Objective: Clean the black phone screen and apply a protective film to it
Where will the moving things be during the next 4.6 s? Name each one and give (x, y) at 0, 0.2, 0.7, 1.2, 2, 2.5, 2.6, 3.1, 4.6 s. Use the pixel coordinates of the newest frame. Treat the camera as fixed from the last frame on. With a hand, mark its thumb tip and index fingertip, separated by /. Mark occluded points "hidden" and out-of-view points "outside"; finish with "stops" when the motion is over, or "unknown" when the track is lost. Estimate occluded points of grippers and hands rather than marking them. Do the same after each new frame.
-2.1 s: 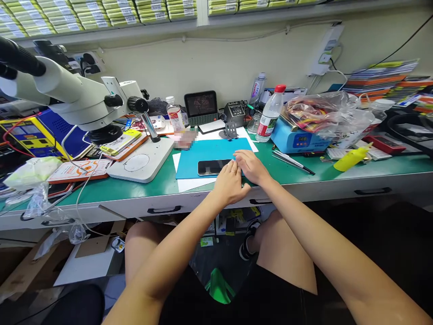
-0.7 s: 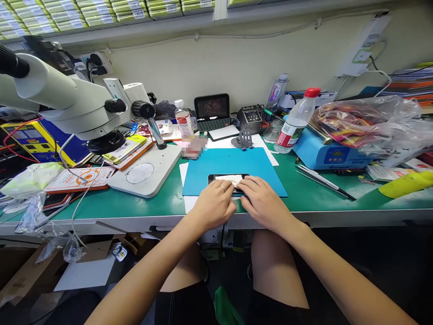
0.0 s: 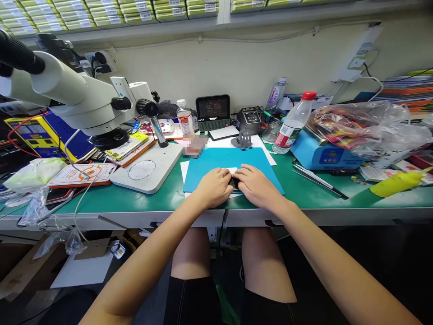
small white cleaning wipe: (233, 172) (229, 178) (228, 176) (231, 178) (227, 183) (232, 182) (229, 176) (230, 175) (239, 179)
left hand: (230, 186)/(232, 182) (232, 194)/(235, 183) (233, 197)/(237, 185) (233, 196)/(237, 184) (216, 196)/(223, 184) (210, 187)/(213, 176) (210, 187)/(214, 176) (242, 195)/(234, 175) (253, 192)/(243, 174)
right hand: (240, 183)/(230, 181) (241, 186)/(229, 182) (242, 188)/(233, 186) (244, 186)/(234, 183) (215, 205)/(218, 181) (212, 210)/(220, 181) (209, 202)/(219, 177) (219, 195)/(213, 174) (232, 192)/(229, 169)

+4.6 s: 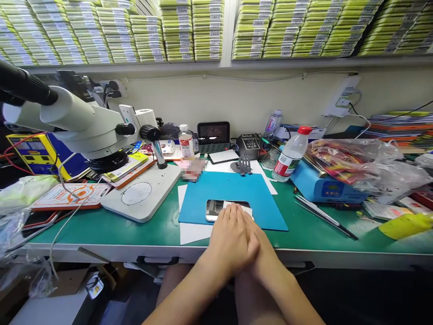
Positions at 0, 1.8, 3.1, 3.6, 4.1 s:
black smartphone: (229, 211) (229, 211) (232, 210) (230, 199) (229, 185)
small white cleaning wipe: (237, 210) (227, 210) (230, 200) (230, 193) (227, 181)
right hand: (230, 225)/(227, 198) (215, 235)/(215, 207) (238, 220)/(228, 202) (238, 209)/(228, 193) (231, 195)/(224, 184)

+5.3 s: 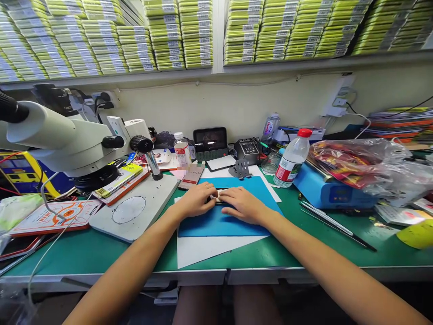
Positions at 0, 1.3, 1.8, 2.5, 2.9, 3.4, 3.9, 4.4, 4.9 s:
small white cleaning wipe: (219, 194) (211, 190) (216, 198) (222, 197) (222, 190) (227, 193) (252, 200) (234, 193) (232, 192)
left hand: (215, 198)/(216, 200) (200, 188)/(206, 190) (206, 195)/(212, 197) (210, 194)/(221, 192) (218, 198)/(225, 194) (226, 199)/(225, 199) (256, 218)/(253, 202) (239, 210)/(236, 195) (236, 211)/(234, 195)
right hand: (220, 214)/(215, 202) (209, 208)/(207, 199) (218, 200)/(216, 204) (229, 196)/(227, 201) (224, 203)/(216, 199) (239, 182)/(231, 179) (248, 177)/(239, 170) (245, 178)/(236, 174) (234, 185)/(228, 183)

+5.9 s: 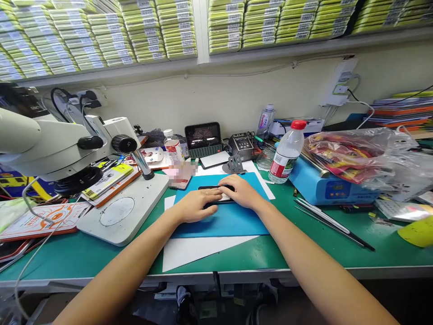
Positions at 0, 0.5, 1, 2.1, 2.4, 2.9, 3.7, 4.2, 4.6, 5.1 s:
small white cleaning wipe: (224, 196) (215, 202) (211, 202) (222, 196) (217, 193) (203, 192) (200, 194) (210, 190) (210, 195) (203, 194)
left hand: (219, 208)/(228, 198) (213, 200)/(218, 203) (207, 199)/(209, 206) (216, 202)/(226, 200) (211, 195)/(217, 197) (188, 182)/(197, 182) (196, 184)/(204, 187) (204, 191)/(211, 194) (203, 192)/(208, 195) (196, 190)/(204, 192)
right hand: (220, 188)/(217, 189) (216, 195)/(214, 200) (216, 193)/(216, 199) (218, 187)/(216, 192) (219, 188)/(213, 191) (208, 205)/(203, 200) (198, 209)/(195, 201) (209, 195)/(210, 199) (207, 198)/(210, 200) (204, 207)/(202, 201)

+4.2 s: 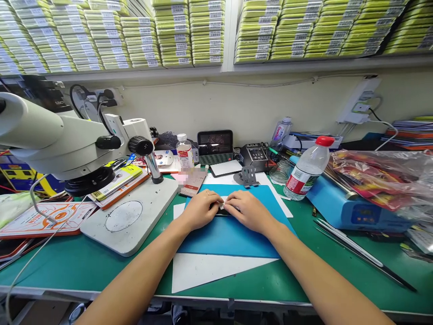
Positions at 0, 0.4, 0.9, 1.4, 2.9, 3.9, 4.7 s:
left hand: (217, 203)/(224, 206) (215, 203)/(221, 207) (208, 201)/(216, 204) (213, 198)/(218, 202) (217, 202)/(220, 203) (210, 199)/(217, 193) (219, 201)/(223, 202)
right hand: (223, 208)/(222, 212) (221, 212)/(222, 214) (218, 221)/(214, 214) (219, 214)/(220, 211) (222, 213)/(220, 212) (212, 226)/(208, 212) (226, 208)/(225, 212)

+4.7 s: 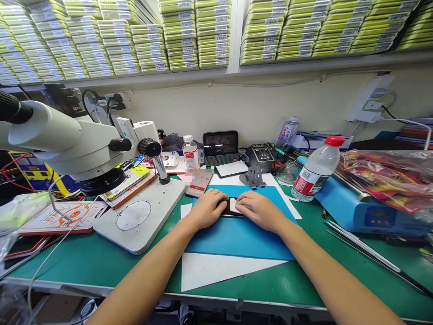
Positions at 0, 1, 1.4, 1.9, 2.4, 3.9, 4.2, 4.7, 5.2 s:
small white cleaning wipe: (235, 205) (247, 204) (245, 202) (235, 207) (235, 205) (238, 207) (232, 203) (244, 209) (248, 216)
left hand: (226, 201)/(230, 202) (229, 207)/(232, 199) (229, 207)/(231, 196) (232, 211)/(233, 198) (233, 212)/(234, 200) (233, 211)/(237, 206) (228, 203)/(228, 203) (241, 221)/(246, 207) (247, 227)/(252, 216)
right hand: (233, 207)/(232, 212) (245, 203)/(242, 205) (243, 202)/(239, 203) (239, 206)/(235, 206) (238, 207)/(233, 205) (238, 203)/(235, 205) (238, 204)/(237, 210) (240, 200)/(235, 199) (241, 200)/(236, 201)

